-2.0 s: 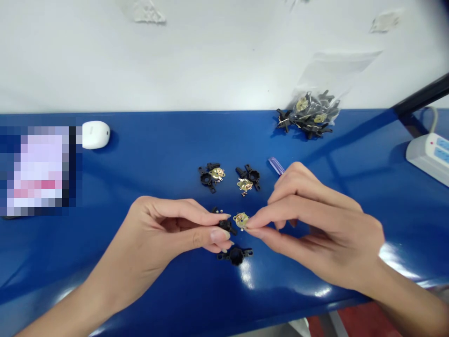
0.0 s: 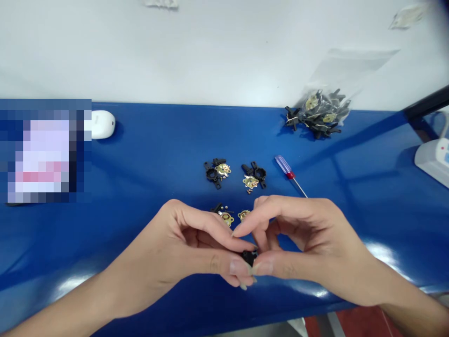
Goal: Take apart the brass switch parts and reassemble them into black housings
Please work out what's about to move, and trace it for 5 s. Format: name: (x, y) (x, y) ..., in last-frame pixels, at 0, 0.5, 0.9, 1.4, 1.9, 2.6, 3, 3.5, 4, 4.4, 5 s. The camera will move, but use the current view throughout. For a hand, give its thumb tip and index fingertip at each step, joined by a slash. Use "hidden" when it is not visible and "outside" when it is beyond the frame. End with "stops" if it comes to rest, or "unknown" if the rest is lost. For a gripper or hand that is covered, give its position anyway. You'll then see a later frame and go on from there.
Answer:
black plastic switch lever: (248, 256) (249, 255) (246, 237) (245, 245) (250, 253) (251, 238) (267, 211) (282, 260) (258, 254) (251, 256) (249, 251)
black plastic switch housing: (244, 249) (244, 249) (244, 249) (244, 249) (244, 249) (244, 249) (241, 253) (248, 260) (245, 253) (245, 253) (245, 248)
left hand: (255, 271)/(252, 255) (256, 265)/(257, 248) (244, 244)/(236, 206) (244, 252)/(235, 200) (252, 262)/(243, 194) (244, 249)/(241, 204) (237, 260)/(240, 247) (251, 277)/(259, 261) (253, 279)/(260, 251) (253, 274)/(258, 237) (249, 261)/(259, 224)
right hand: (253, 279)/(239, 238) (248, 270)/(238, 233) (250, 256)/(237, 213) (255, 261)/(234, 233) (256, 275)/(242, 250) (259, 248)/(249, 236) (272, 222)/(267, 210) (282, 274)/(272, 254) (268, 266)/(253, 248) (264, 265)/(250, 248) (261, 261)/(247, 248)

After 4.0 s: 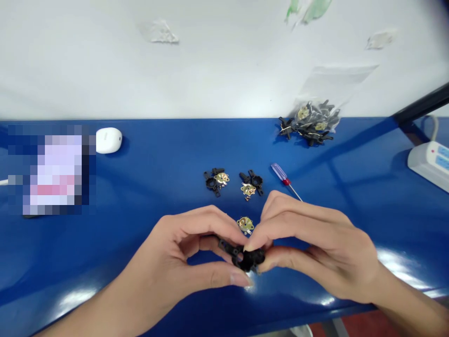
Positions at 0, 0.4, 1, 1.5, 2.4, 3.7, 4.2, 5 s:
black plastic switch lever: (254, 257) (248, 260) (246, 255) (244, 254) hidden hidden hidden hidden
black plastic switch housing: (242, 257) (241, 257) (242, 252) (241, 251) (241, 239) (234, 228) (234, 230) (234, 233)
left hand: (250, 282)/(255, 255) (250, 277)/(253, 242) (247, 266)/(255, 230) (248, 266)/(253, 229) (237, 246)/(251, 201) (241, 239)/(249, 204) (241, 235)/(248, 200) (237, 233)/(246, 205)
right hand: (264, 269)/(249, 252) (259, 268)/(246, 252) (257, 265)/(243, 252) (264, 253)/(243, 253) (252, 233)/(254, 242) (254, 233)/(241, 227) (254, 232)/(241, 225) (250, 248)/(237, 230)

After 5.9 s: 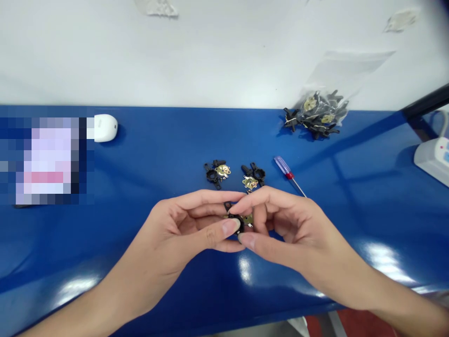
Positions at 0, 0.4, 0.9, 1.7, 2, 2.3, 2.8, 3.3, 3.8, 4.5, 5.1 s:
black plastic switch housing: (237, 223) (234, 224) (236, 225) (234, 223) (232, 220) (224, 213) (224, 214) (223, 215) (222, 212) (222, 213) (226, 217)
small brass contact piece: hidden hidden hidden hidden hidden hidden hidden hidden hidden (244, 215) (250, 208)
left hand: (242, 222)/(249, 198) (238, 222)/(244, 197) (241, 224)/(245, 197) (246, 237)/(248, 198) (240, 227)/(243, 193) (232, 217)/(232, 185) (235, 216)/(232, 187) (236, 218)/(236, 190) (233, 213)/(233, 186) (232, 212)/(233, 188) (236, 224)/(237, 187)
right hand: (245, 241)/(235, 219) (241, 242)/(231, 217) (242, 241)/(233, 219) (248, 230)/(240, 214) (267, 206)/(258, 194) (261, 205)/(258, 205) (250, 214)/(250, 216) (249, 210)/(250, 219) (249, 212)/(246, 216) (249, 212)/(249, 219) (254, 212)/(250, 213)

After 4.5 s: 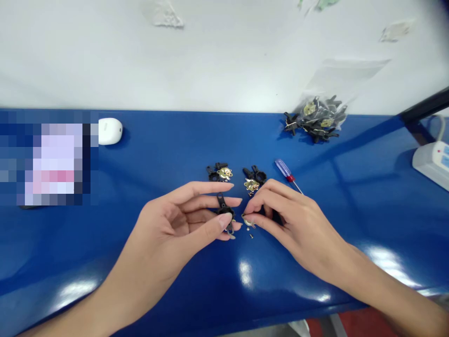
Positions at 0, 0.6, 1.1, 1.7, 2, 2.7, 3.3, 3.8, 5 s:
black plastic switch housing: (226, 214) (230, 218) (232, 223) (237, 228) (238, 228) (236, 225) (239, 230) (241, 234) (238, 224)
small brass contact piece: (246, 217) (253, 210) (252, 218) (246, 232) (241, 231) (237, 229) (240, 233) (242, 235) (238, 223)
left hand: (235, 214)/(236, 190) (240, 225)/(240, 189) (250, 242)/(244, 199) (254, 247)/(251, 204) (254, 247)/(253, 206) (249, 239)/(253, 205) (254, 244)/(257, 202) (257, 246)/(262, 204) (246, 238)/(247, 199)
right hand: (251, 213)/(251, 221) (257, 214)/(253, 215) (255, 224)/(256, 224) (248, 237)/(252, 236) (242, 239)/(246, 238) (246, 236)/(242, 233) (245, 232)/(245, 228) (245, 229)/(246, 229) (263, 210)/(259, 209)

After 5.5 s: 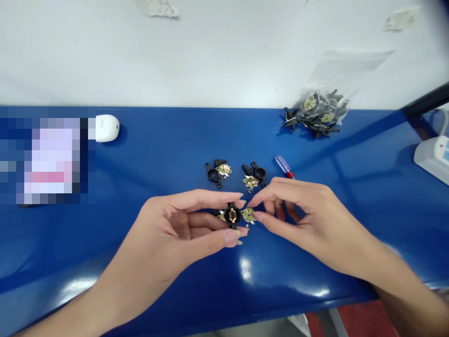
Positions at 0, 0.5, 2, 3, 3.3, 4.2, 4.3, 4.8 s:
black plastic switch housing: (233, 215) (230, 213) (236, 220) (237, 221) (237, 222) (240, 229) (240, 229) (243, 232)
round brass cover plate: (248, 215) (257, 211) (257, 218) (247, 227) (243, 228) stops
left hand: (243, 238)/(242, 199) (246, 234)/(240, 200) (250, 240)/(248, 210) (253, 243)/(253, 206) (256, 245)/(257, 212) (252, 237)/(254, 205) (253, 238)/(255, 205) (255, 234)/(258, 203)
right hand: (256, 214)/(253, 217) (254, 213)/(259, 219) (258, 225)/(253, 219) (249, 227)/(249, 220) (247, 223)/(246, 219) (250, 220)/(245, 221) (251, 220)/(245, 221) (250, 222)/(248, 224)

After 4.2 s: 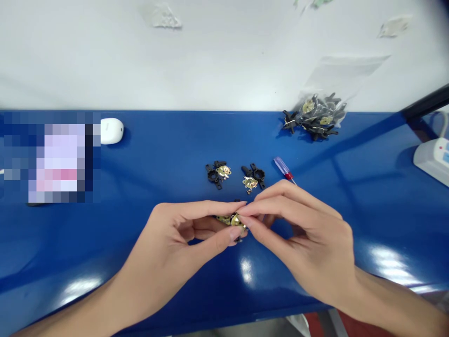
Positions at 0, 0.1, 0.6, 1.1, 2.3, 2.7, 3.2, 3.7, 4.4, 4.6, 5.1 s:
black plastic switch housing: (238, 227) (238, 228) (240, 230) (241, 230) (241, 224) (240, 223) (235, 221) (223, 209) stops
round brass cover plate: (239, 223) (238, 223) (240, 225) (241, 225) (241, 224) (240, 225) (236, 224) (224, 211) stops
purple-handled screwdriver: (288, 175) (288, 175) (288, 175) (288, 175) (288, 175) (288, 175) (288, 175) (280, 166) (282, 196) (269, 202) (277, 203)
tiny screw: (244, 233) (244, 233) (244, 233) (244, 233) (244, 233) (244, 233) (244, 233) (244, 233) (244, 233) (244, 233) (242, 250)
left hand: (250, 236)/(252, 205) (251, 236)/(253, 205) (253, 232)/(255, 203) (252, 237)/(254, 212) (249, 232)/(244, 190) (248, 231)/(245, 201) (247, 230)/(242, 199) (232, 219)/(224, 189) (235, 219)/(228, 191) (236, 219)/(229, 190) (236, 224)/(228, 190)
right hand: (248, 219)/(243, 220) (249, 219)/(243, 220) (248, 222)/(246, 223) (249, 222)/(248, 225) (247, 225)/(257, 228) (248, 227)/(255, 231) (247, 227)/(249, 225) (279, 169)/(285, 163) (281, 181)/(285, 189) (272, 195)/(277, 193) (283, 195)/(284, 187)

